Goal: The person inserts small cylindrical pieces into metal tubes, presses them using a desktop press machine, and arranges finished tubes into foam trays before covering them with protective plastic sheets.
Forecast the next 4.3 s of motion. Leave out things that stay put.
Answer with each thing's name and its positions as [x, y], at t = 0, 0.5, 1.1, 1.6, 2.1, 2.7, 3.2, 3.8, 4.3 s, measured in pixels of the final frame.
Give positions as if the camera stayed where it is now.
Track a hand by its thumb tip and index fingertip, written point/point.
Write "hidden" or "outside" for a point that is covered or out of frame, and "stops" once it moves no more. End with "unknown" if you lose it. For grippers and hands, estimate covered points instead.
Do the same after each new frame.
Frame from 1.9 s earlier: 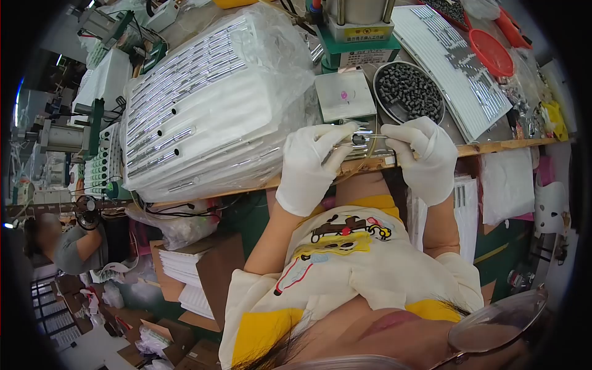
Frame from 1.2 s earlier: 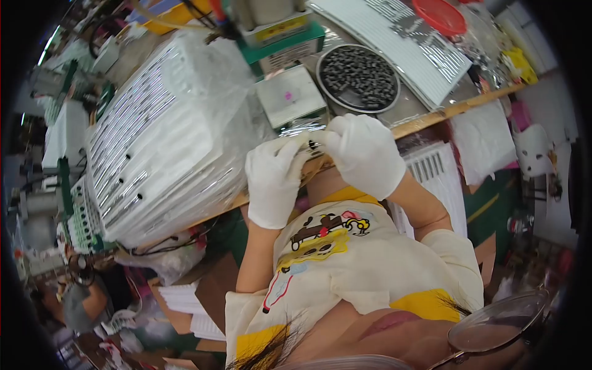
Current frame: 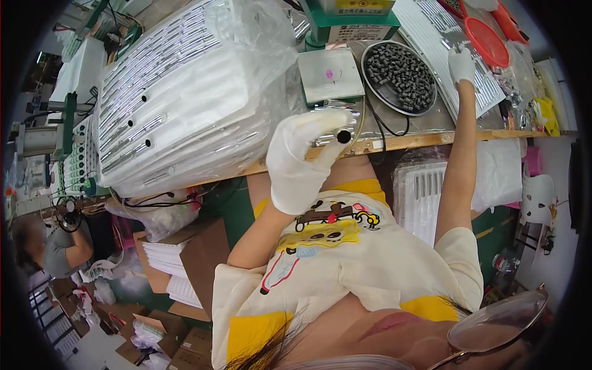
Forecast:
long silver metal tube: [333, 138] [342, 142] [338, 142] [338, 79] [331, 68] [344, 92] [358, 125] [345, 147] [343, 142]
short silver metal tube: hidden [427, 91] [361, 140] [343, 71] [333, 56] [349, 75] [368, 102] [372, 132] [366, 134]
metal tweezers: hidden hidden [396, 161] [406, 114] [419, 111] [417, 112] [412, 113] [406, 132] [396, 137]
left hand: [337, 145]/[342, 125] [340, 149]/[332, 124] [338, 149]/[340, 126] [343, 88]/[336, 72] [336, 73]/[331, 64] [333, 74]/[325, 58] [357, 127]/[363, 117] [343, 160]/[354, 130] [330, 153]/[350, 124]
right hand: [451, 49]/[458, 52] [444, 81]/[441, 72] [366, 144]/[374, 126] [380, 120]/[391, 85] [403, 112]/[408, 92] [399, 110]/[404, 92] [390, 113]/[389, 80] [377, 139]/[368, 104] [369, 137]/[368, 124]

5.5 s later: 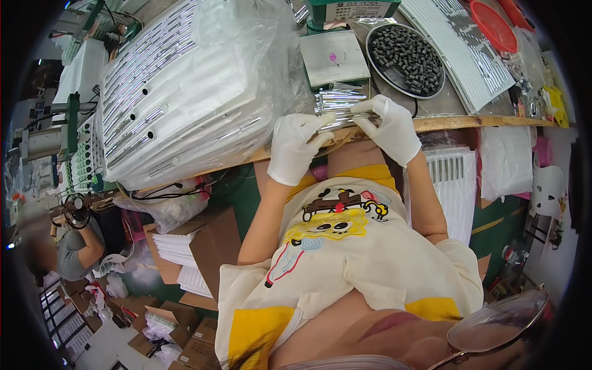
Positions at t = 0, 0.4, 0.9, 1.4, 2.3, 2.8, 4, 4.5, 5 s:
metal tweezers: [367, 115] [373, 117] [384, 105] [416, 80] [399, 68] [400, 69] [372, 92] [373, 96] hidden
long silver metal tube: [154, 114] [154, 114] [154, 114] [151, 114] [310, 102] [328, 96] [342, 95] [351, 96] [330, 87]
small dark cylindrical piece: hidden hidden hidden hidden hidden [387, 67] [357, 91] hidden hidden
left hand: [328, 137]/[332, 117] [330, 138]/[330, 113] [250, 136]/[249, 121] [150, 121]/[146, 112] [323, 117]/[314, 92] [335, 105]/[329, 87] [342, 103]/[349, 82] [353, 102]/[360, 86] [344, 101]/[342, 83]
right hand: [356, 121]/[356, 110] [361, 123]/[363, 112] [371, 108]/[373, 90] [417, 85]/[416, 72] [403, 72]/[404, 67] [404, 71]/[405, 66] [373, 95]/[372, 89] [380, 98]/[383, 96] [488, 71]/[495, 67]

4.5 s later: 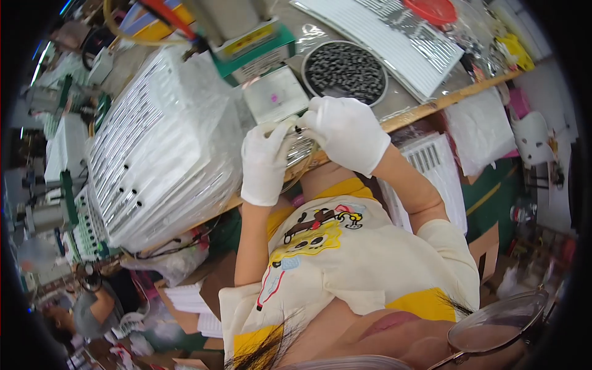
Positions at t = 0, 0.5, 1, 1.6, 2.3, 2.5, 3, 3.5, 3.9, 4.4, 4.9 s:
metal tweezers: [304, 129] hidden hidden [329, 120] [313, 78] [320, 85] [326, 85] [329, 85] [327, 84] [333, 92] [335, 118]
long silver metal tube: [291, 132] [271, 131] [284, 132] [279, 136] [269, 92] [266, 92] [268, 93] [269, 93] [276, 105] [291, 130] [284, 141]
short silver metal tube: hidden hidden hidden [297, 123] [268, 83] [266, 82] [268, 83] [269, 84] [279, 91] [297, 104] [308, 127]
left hand: [292, 139]/[292, 123] [283, 141]/[276, 127] [298, 138]/[291, 120] [290, 137]/[289, 118] [278, 100]/[273, 92] [277, 99]/[273, 90] [274, 97]/[270, 90] [274, 99]/[270, 90] [273, 99]/[268, 92] [295, 133]/[295, 128] [288, 150]/[282, 134]
right hand: [312, 129]/[314, 126] [430, 51]/[436, 45] [430, 59]/[438, 57] [323, 123]/[309, 110] [305, 92]/[304, 70] [314, 94]/[314, 77] [319, 93]/[318, 78] [322, 93]/[321, 80] [320, 93]/[320, 80] [316, 103]/[302, 78] [309, 134]/[304, 116]

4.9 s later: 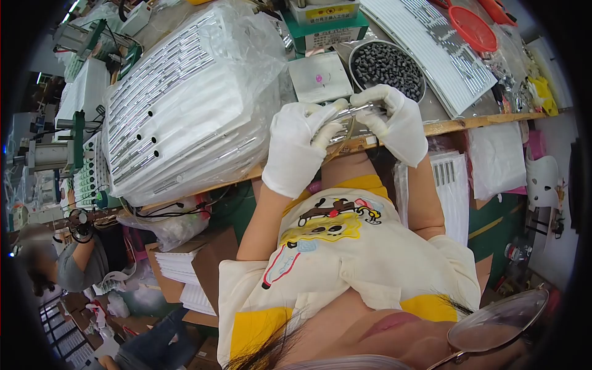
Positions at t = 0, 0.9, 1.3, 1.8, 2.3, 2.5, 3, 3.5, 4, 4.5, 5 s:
metal tweezers: [381, 109] [406, 101] [412, 87] stops
long silver metal tube: [337, 116] [316, 122] [316, 120] [314, 118] hidden hidden hidden hidden hidden hidden hidden
short silver metal tube: [359, 109] [335, 117] [335, 115] [332, 114] hidden hidden hidden hidden hidden hidden hidden
bunch of silver metal tubes: [341, 131] [341, 131] [341, 131] [341, 131] [327, 126] [321, 126] [321, 123] [329, 131] [318, 132] [370, 115] [432, 188]
left hand: [335, 127]/[333, 109] [320, 127]/[316, 114] [321, 126]/[318, 113] [316, 125]/[314, 112] [329, 131]/[323, 110] [329, 134]/[304, 105] [321, 126]/[306, 104] [315, 126]/[310, 105] [291, 126]/[294, 108] [285, 125]/[293, 107] [294, 125]/[296, 108]
right hand: [357, 116]/[356, 99] [409, 108]/[410, 97] [413, 93]/[416, 83] [409, 89]/[415, 80] [333, 140]/[329, 101] [331, 138]/[329, 104] [327, 137]/[332, 120] [322, 141]/[331, 123] [312, 140]/[320, 122] [352, 128]/[363, 102] [427, 195]/[436, 189]

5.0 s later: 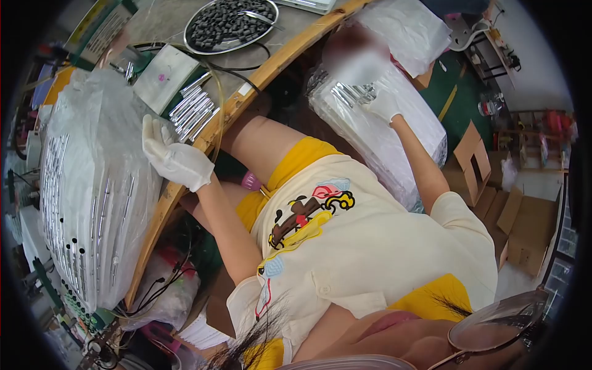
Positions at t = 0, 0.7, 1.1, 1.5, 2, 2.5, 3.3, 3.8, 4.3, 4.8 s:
bunch of silver metal tubes: [362, 93] [373, 99] [382, 93] [382, 95] [383, 96] [348, 100] [354, 92] stops
left hand: [150, 135]/[147, 119] [358, 119]/[363, 114] [367, 101]/[368, 99] [365, 101]/[365, 101] [365, 100]/[367, 101] [327, 93]/[331, 95] [320, 104]/[330, 98] [173, 140]/[145, 136] [191, 137]/[160, 124] [190, 136]/[165, 116]
right hand: [363, 104]/[368, 93] [371, 96]/[382, 92] [378, 90]/[387, 88] [380, 94]/[386, 90] [383, 89]/[389, 88] [350, 116]/[355, 113] [333, 51]/[334, 47] [204, 80]/[198, 72] [193, 88]/[190, 83] [187, 136]/[189, 101]

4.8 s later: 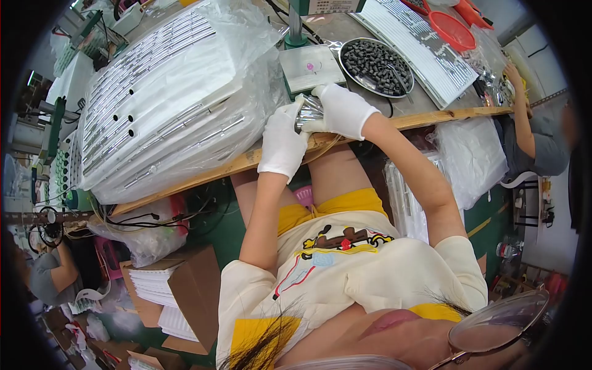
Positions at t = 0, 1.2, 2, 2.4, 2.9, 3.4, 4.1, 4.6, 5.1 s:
bunch of silver metal tubes: [310, 113] [311, 97] [428, 214] [422, 205] [427, 224] [435, 226] [431, 228] [433, 228] [434, 225]
left hand: [307, 130]/[300, 99] [292, 106]/[284, 90] [414, 210]/[415, 206] [408, 203]/[407, 203] [411, 206]/[416, 206] [424, 227]/[429, 219] [419, 221]/[419, 221] [419, 228]/[419, 226] [432, 228]/[435, 222]
right hand: [307, 128]/[324, 104] [321, 120]/[329, 107] [427, 218]/[433, 214] [420, 207]/[427, 205] [424, 227]/[430, 226] [434, 225]/[438, 223] [435, 232]/[439, 228] [441, 228]/[440, 226] [436, 225]/[437, 221]

